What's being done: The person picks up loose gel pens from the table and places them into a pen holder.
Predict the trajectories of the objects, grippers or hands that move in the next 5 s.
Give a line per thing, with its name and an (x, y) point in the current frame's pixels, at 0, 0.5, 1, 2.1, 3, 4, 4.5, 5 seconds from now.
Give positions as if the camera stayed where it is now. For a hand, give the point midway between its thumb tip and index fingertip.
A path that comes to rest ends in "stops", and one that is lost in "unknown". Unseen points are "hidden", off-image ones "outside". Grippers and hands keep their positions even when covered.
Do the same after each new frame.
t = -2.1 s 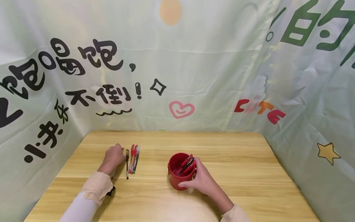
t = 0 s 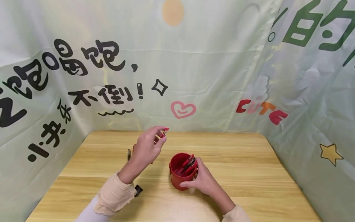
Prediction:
red capped gel pen: (163, 134) (173, 136) (183, 143) (193, 163) (192, 161) (190, 163) stops
left hand: (169, 134) (179, 136) (190, 144) (197, 166) (195, 164) (192, 160) (181, 149) (162, 146)

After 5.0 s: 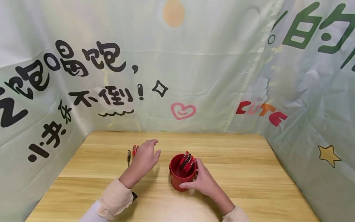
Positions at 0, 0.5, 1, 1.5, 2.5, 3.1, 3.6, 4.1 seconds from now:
black gel pen: (129, 158) (129, 158) (129, 158) (128, 165) (122, 172) (122, 163) (135, 144) (146, 140)
left hand: (162, 147) (143, 147) (131, 152) (129, 154) (128, 158) (128, 158) (138, 148) (151, 139)

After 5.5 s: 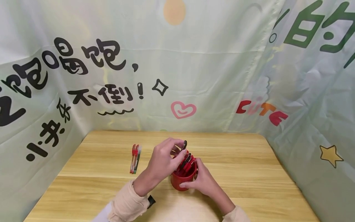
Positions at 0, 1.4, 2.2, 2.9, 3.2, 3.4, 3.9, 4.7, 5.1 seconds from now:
black gel pen: (183, 147) (192, 165) stops
red capped gel pen: (133, 158) (133, 158) (133, 158) (133, 158) (133, 158) (133, 158) (133, 158) (131, 166) (129, 165)
left hand: (188, 149) (196, 167) (192, 161) (169, 145) (159, 142) (154, 142) (141, 144) (136, 153) (135, 153)

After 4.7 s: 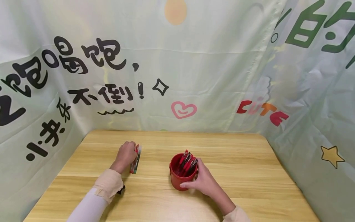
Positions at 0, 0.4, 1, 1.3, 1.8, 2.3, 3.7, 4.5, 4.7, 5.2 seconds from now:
red capped gel pen: (131, 166) (129, 166) (133, 147) (134, 146) (140, 141) (151, 137) (178, 139) (189, 153) (190, 156) (193, 161)
left hand: (136, 153) (136, 153) (132, 153) (135, 151) (142, 142) (153, 138) (181, 141) (192, 155) (193, 159) (194, 166)

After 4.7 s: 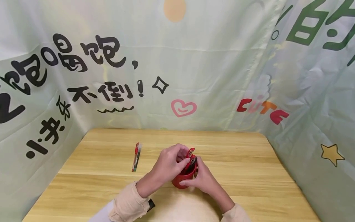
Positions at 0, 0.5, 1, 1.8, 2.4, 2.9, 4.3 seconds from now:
red capped gel pen: (189, 154) (192, 160) (193, 162) (192, 162) (192, 162) stops
left hand: (193, 157) (194, 164) (195, 166) (194, 168) (193, 164) (185, 153) (155, 147)

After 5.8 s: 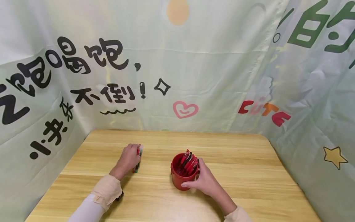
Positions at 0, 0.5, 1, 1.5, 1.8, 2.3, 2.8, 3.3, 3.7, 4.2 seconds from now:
red gel pen with clear cap: (138, 153) (137, 152) (136, 149) (135, 148) (138, 146) (143, 141) (151, 137) (160, 134) (168, 135) (180, 136)
left hand: (141, 151) (139, 153) (137, 155) (136, 153) (140, 147) (146, 142) (155, 137) (164, 135) (173, 136) (184, 138)

